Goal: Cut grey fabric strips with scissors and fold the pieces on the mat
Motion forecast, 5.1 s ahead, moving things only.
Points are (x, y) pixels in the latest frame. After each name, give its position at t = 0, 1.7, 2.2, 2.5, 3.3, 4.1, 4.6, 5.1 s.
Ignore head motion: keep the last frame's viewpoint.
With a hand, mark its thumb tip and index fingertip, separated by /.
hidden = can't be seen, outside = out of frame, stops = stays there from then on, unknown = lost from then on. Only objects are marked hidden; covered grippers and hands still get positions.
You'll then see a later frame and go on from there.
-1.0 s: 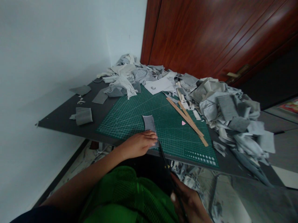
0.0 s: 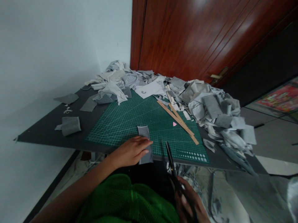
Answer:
black scissors: (176, 178) (159, 175) (159, 175) (159, 175) (159, 175) (158, 172) stops
left hand: (147, 150)/(153, 145) (146, 144)/(152, 140) stops
right hand: (181, 195)/(174, 178) (156, 186)/(156, 172) (156, 186)/(156, 174) (156, 187)/(156, 173) (157, 187)/(156, 173) (157, 180)/(155, 169) stops

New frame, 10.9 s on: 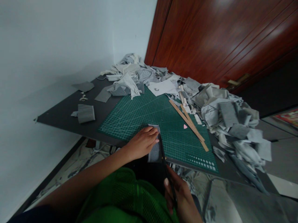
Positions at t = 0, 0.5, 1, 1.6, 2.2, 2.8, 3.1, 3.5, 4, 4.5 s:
right hand: (164, 176)/(162, 165) (164, 178)/(162, 164) (163, 178)/(161, 164) (164, 178)/(161, 165) (164, 172)/(162, 160) stops

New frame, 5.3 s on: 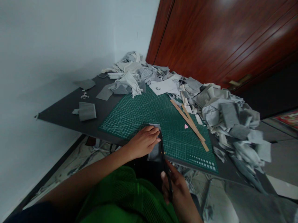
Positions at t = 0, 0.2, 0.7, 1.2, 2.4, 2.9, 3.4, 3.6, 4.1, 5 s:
black scissors: (165, 165) (165, 165) (166, 164) (164, 160) stops
right hand: (163, 170)/(162, 158) (163, 171)/(162, 158) (166, 169)/(163, 160) (163, 165)/(162, 156) (162, 164)/(161, 156) stops

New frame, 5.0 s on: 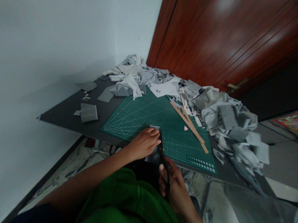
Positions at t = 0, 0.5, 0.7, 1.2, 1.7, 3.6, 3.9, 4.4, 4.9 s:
black scissors: (163, 160) (164, 161) (164, 160) (194, 177) (170, 172) (174, 189) (173, 186) (174, 191) (170, 182)
grey fabric strip: (154, 146) (154, 146) (154, 145) (154, 145) (156, 136) (162, 133) stops
left hand: (161, 142)/(162, 141) (161, 142)/(161, 140) (161, 142)/(162, 139) (158, 143)/(161, 136) (158, 133)/(160, 124) (160, 146)/(159, 151) (158, 149)/(161, 149) (159, 146)/(160, 151) (157, 152)/(160, 152)
right hand: (161, 164)/(161, 157) (161, 165)/(161, 157) (164, 164)/(162, 158) (191, 188)/(191, 179) (175, 187)/(165, 173) (186, 211)/(172, 193) (188, 209)/(170, 189) (189, 216)/(173, 194) (177, 197)/(166, 182)

